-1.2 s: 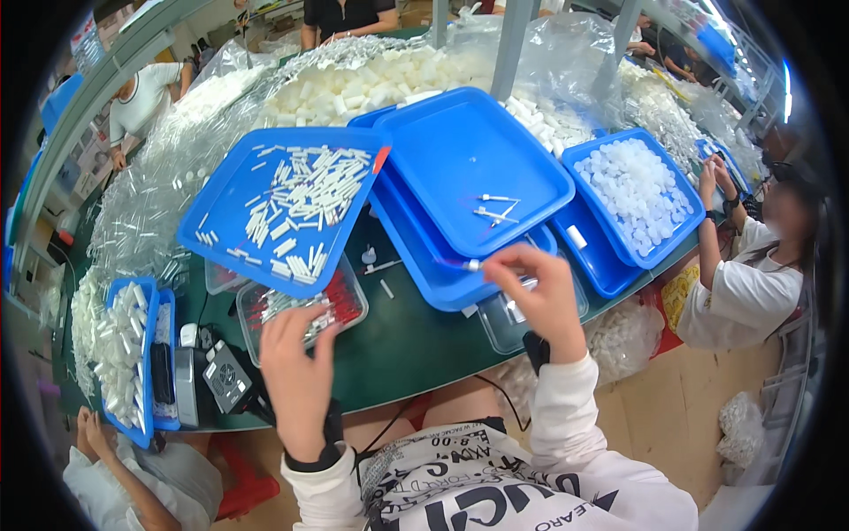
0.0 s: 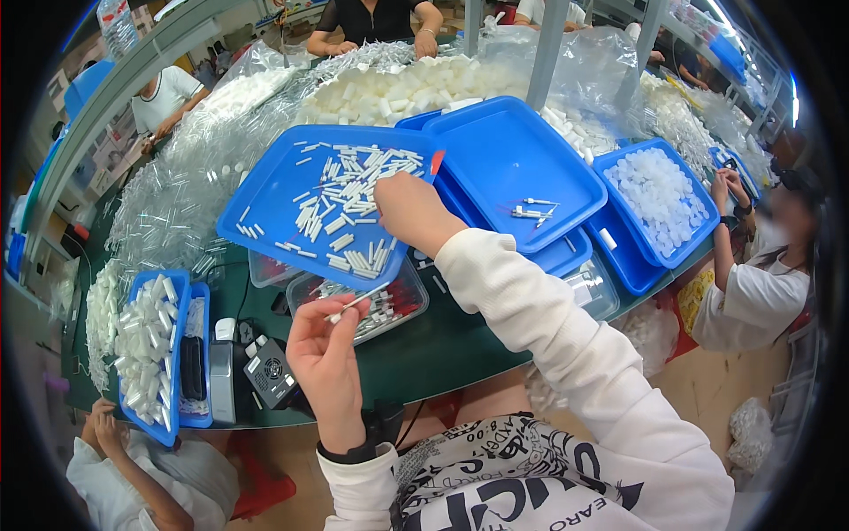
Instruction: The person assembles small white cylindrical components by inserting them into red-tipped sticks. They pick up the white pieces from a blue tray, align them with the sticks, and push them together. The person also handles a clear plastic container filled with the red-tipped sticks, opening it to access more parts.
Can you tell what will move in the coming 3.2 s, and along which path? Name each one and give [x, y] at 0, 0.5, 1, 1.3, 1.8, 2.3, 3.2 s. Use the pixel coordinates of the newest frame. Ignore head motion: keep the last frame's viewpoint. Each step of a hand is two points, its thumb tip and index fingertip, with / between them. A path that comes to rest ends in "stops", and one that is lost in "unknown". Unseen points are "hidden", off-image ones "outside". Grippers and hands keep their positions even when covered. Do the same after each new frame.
red-tipped white stick: [359, 300] [380, 300] [492, 316] [496, 325] [478, 325] [530, 318] [563, 333]
small white cylindrical sleeve: hidden [399, 204] hidden hidden hidden [561, 314] [570, 333]
left hand: [347, 314]/[336, 303] [366, 313]/[362, 302] [467, 318]/[459, 315] [475, 328]/[464, 326] [455, 331]/[449, 324] [511, 323]/[509, 315] [543, 338]/[546, 325]
right hand: [384, 217]/[386, 208] [395, 204]/[391, 192] [540, 328]/[526, 311] [533, 332]/[523, 318] [522, 328]/[509, 314] [569, 321]/[561, 305] [568, 339]/[580, 327]

